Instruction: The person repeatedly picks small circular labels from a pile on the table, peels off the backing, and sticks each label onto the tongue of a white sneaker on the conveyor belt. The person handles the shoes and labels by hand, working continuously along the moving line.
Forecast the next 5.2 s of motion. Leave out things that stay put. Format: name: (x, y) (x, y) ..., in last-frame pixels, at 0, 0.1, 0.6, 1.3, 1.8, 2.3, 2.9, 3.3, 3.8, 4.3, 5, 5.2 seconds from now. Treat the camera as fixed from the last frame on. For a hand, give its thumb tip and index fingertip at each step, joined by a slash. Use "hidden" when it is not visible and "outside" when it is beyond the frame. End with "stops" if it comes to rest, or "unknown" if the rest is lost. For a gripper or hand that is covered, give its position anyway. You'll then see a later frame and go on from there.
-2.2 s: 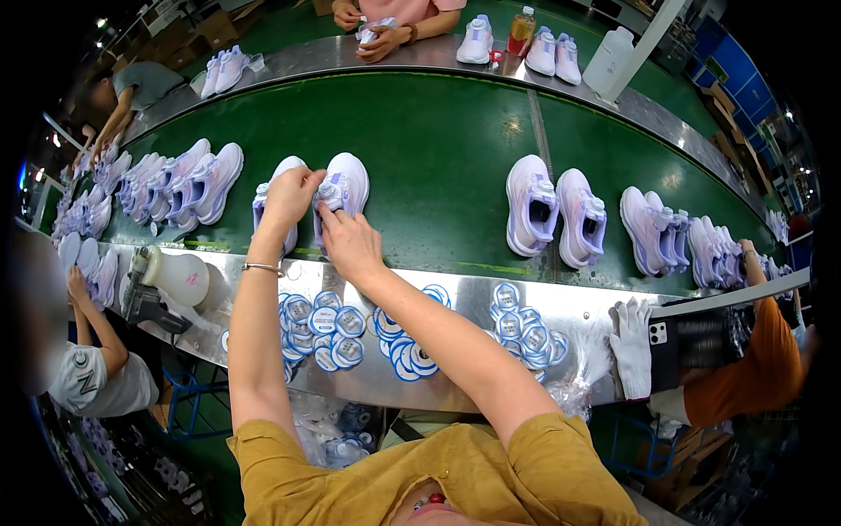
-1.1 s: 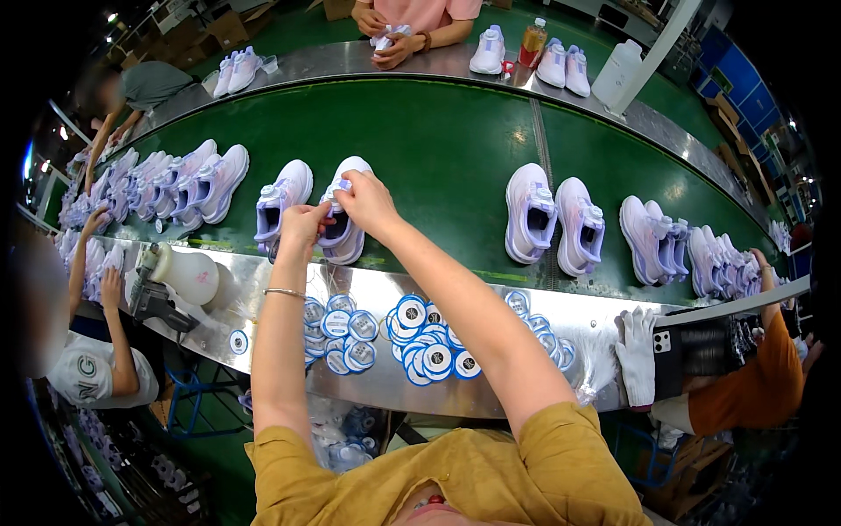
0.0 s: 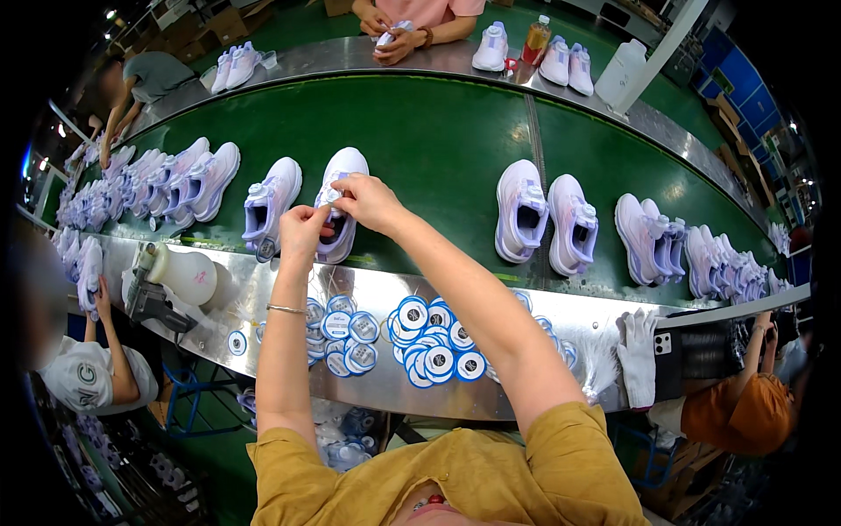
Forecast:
white and lavender sneaker: (340, 205) (339, 206) (331, 207) (305, 216) stops
round blue and white tag: hidden hidden hidden hidden hidden hidden (487, 371) (531, 336) hidden hidden (495, 292) (489, 279)
left hand: (329, 204)/(327, 215) (327, 205)/(325, 215) (308, 201)/(310, 212) (318, 398)/(324, 398) (361, 400)/(363, 398) (363, 392)/(363, 388) (445, 372)/(458, 359) (531, 302)/(532, 292) (514, 250)/(512, 254) (496, 247)/(496, 249) (460, 243)/(459, 244) (455, 242)/(455, 243)
right hand: (338, 200)/(336, 187) (336, 202)/(336, 189) (367, 172)/(372, 150) (384, 377)/(372, 359) (365, 364)/(360, 350) (372, 364)/(355, 347) (488, 397)/(478, 383) (550, 324)/(545, 323) (549, 265)/(544, 266) (524, 261)/(521, 261) (507, 270)/(501, 266) (512, 273)/(505, 271)

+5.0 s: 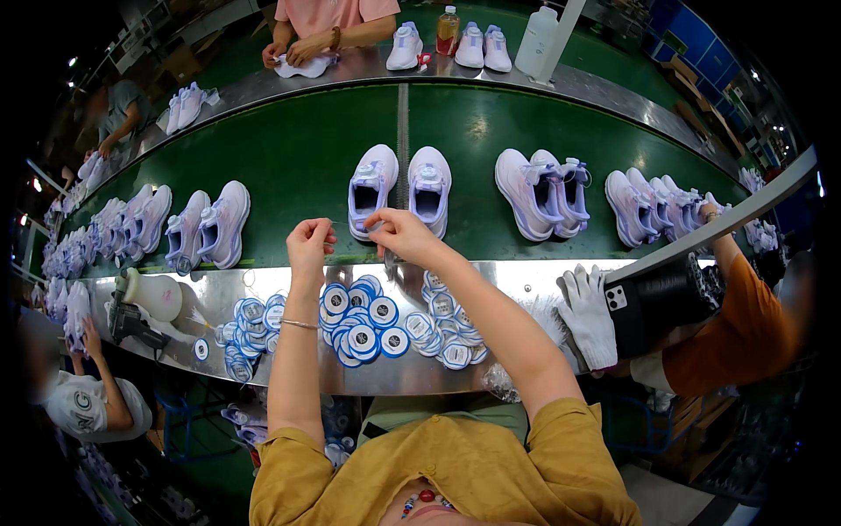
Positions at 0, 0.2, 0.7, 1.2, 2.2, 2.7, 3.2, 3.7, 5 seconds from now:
round blue and white tag: (390, 264) (381, 252) (357, 240) (352, 238) (321, 244) (306, 247) stops
thin clear plastic loop fastener: hidden hidden hidden hidden hidden hidden (581, 315) (634, 281) (515, 324)
left hand: (330, 221)/(332, 223) (321, 220)/(323, 222) (330, 220)/(334, 212) (340, 229)/(337, 205) (366, 233)/(366, 221) (455, 270)/(458, 255) (582, 357)/(588, 336) (590, 358)/(597, 337) (491, 318)/(482, 322)
right hand: (371, 236)/(369, 234) (373, 237)/(370, 237) (355, 224)/(358, 224) (343, 219)/(344, 220) (404, 222)/(404, 219) (565, 295)/(571, 296) (586, 311)/(588, 313) (646, 272)/(642, 272) (521, 328)/(523, 326)

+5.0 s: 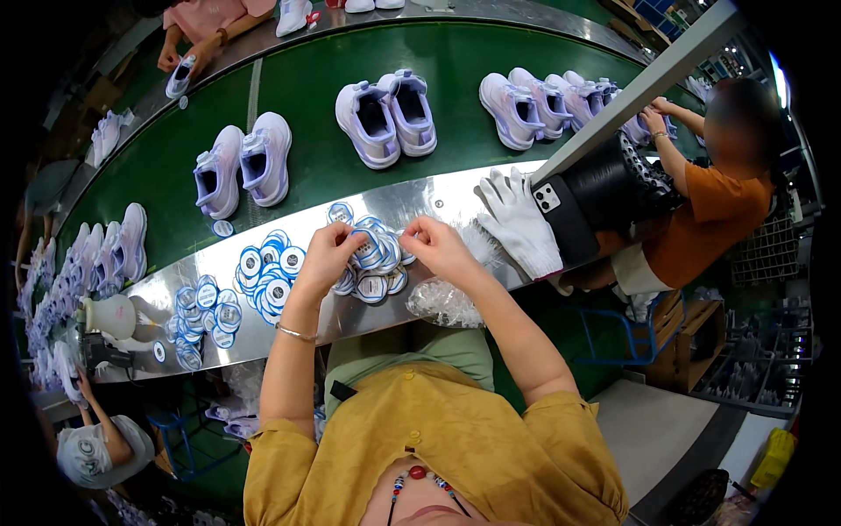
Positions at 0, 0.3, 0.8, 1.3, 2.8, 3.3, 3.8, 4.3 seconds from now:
round blue and white tag: (367, 246) (366, 249) (360, 254) (329, 282) (261, 275) hidden hidden hidden
thin clear plastic loop fastener: (396, 238) (390, 249) (373, 256) (331, 270) (264, 267) (264, 247) (328, 162) (295, 146)
left hand: (366, 238)/(359, 244) (360, 242)/(358, 238) (351, 254)/(350, 255) (315, 276)/(319, 274) (254, 273)/(255, 269) (257, 250)/(263, 252) (314, 162)/(317, 163) (289, 147)/(290, 149)
right hand: (403, 241)/(408, 239) (398, 254)/(402, 255) (382, 258)/(387, 260) (342, 272)/(347, 270) (268, 269)/(275, 269) (268, 252)/(272, 252) (341, 164)/(344, 163) (302, 147)/(305, 148)

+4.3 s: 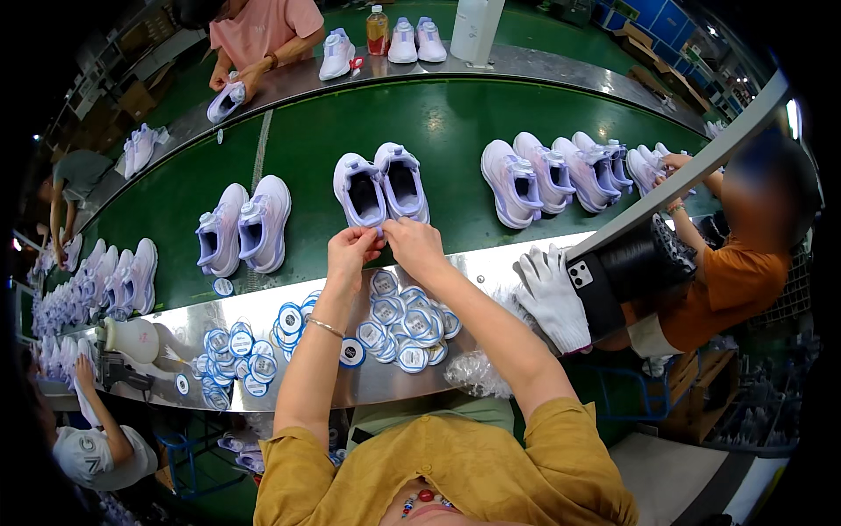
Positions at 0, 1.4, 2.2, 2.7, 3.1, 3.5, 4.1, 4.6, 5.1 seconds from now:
white and lavender sneaker: (360, 195) (360, 195) (360, 195) (360, 195) (317, 213) (313, 217) (312, 215) (308, 221) (300, 224)
round blue and white tag: hidden (278, 299) (286, 234) (283, 236) (287, 238) hidden hidden hidden hidden
thin clear plastic loop fastener: (381, 230) (262, 284) (283, 225) (279, 229) hidden hidden hidden hidden hidden
left hand: (374, 229)/(375, 231) (261, 291)/(267, 289) (289, 244)/(286, 222) (282, 243)/(281, 225) (273, 224)/(256, 200) (259, 229)/(255, 211) (262, 223)/(267, 212) (274, 210)/(275, 204) (270, 209)/(271, 202)
right hand: (391, 234)/(392, 234) (265, 284)/(264, 280) (288, 237)/(286, 224) (282, 242)/(282, 232) (291, 205)/(296, 198) (291, 212)/(286, 203) (275, 223)/(275, 213) (277, 229)/(274, 223) (273, 234)/(269, 228)

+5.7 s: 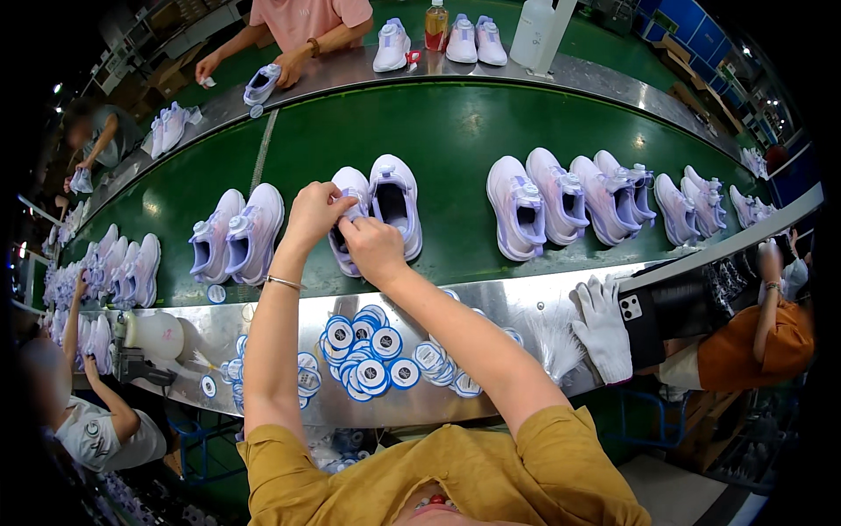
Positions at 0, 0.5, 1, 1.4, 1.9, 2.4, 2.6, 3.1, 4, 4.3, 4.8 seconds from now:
white and lavender sneaker: (351, 220) (345, 222) (346, 223) (347, 224) (345, 224) (334, 225) (334, 225) (328, 226) (321, 227) stops
white and lavender sneaker: (396, 206) (396, 206) (396, 206) (396, 206) (396, 206) (396, 206) (396, 206) (396, 206) (389, 223) stops
left hand: (340, 203)/(337, 196) (340, 208)/(339, 196) (339, 209)/(339, 199) (343, 210)/(341, 199) (339, 212)/(329, 205) (310, 201)/(311, 198) (324, 213)/(319, 208) (311, 213)/(313, 204) (370, 226)/(365, 210) (348, 221)/(347, 211) (310, 214)/(299, 211)
right hand: (350, 236)/(346, 226) (345, 238)/(337, 228) (346, 239)/(339, 229) (346, 243)/(341, 232) (345, 242)/(335, 229) (334, 243)/(326, 231) (333, 243)/(325, 231) (322, 242)/(317, 232) (415, 223)/(407, 202) (413, 224)/(402, 210) (409, 224)/(398, 212)

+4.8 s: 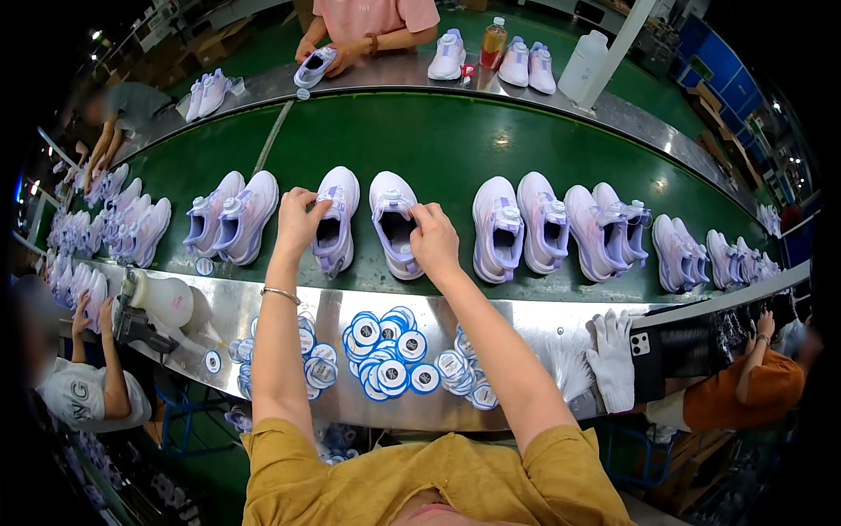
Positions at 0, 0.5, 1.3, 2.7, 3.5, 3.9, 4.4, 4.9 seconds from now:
white and lavender sneaker: (397, 225) (396, 224) (407, 223) (428, 214) (431, 216) (427, 212) (373, 208) (366, 210)
left hand: (328, 204)/(318, 200) (367, 211)/(341, 187) (383, 202)/(383, 197) (380, 196)/(371, 194) (381, 205)/(374, 198) (376, 201)/(368, 194) (349, 196)/(342, 192) (337, 194)/(330, 191)
right hand: (421, 230)/(412, 217) (405, 232)/(407, 210) (392, 233)/(390, 225) (379, 236)/(373, 220) (377, 239)/(371, 218) (371, 237)/(366, 218) (350, 238)/(344, 220) (341, 239)/(337, 221)

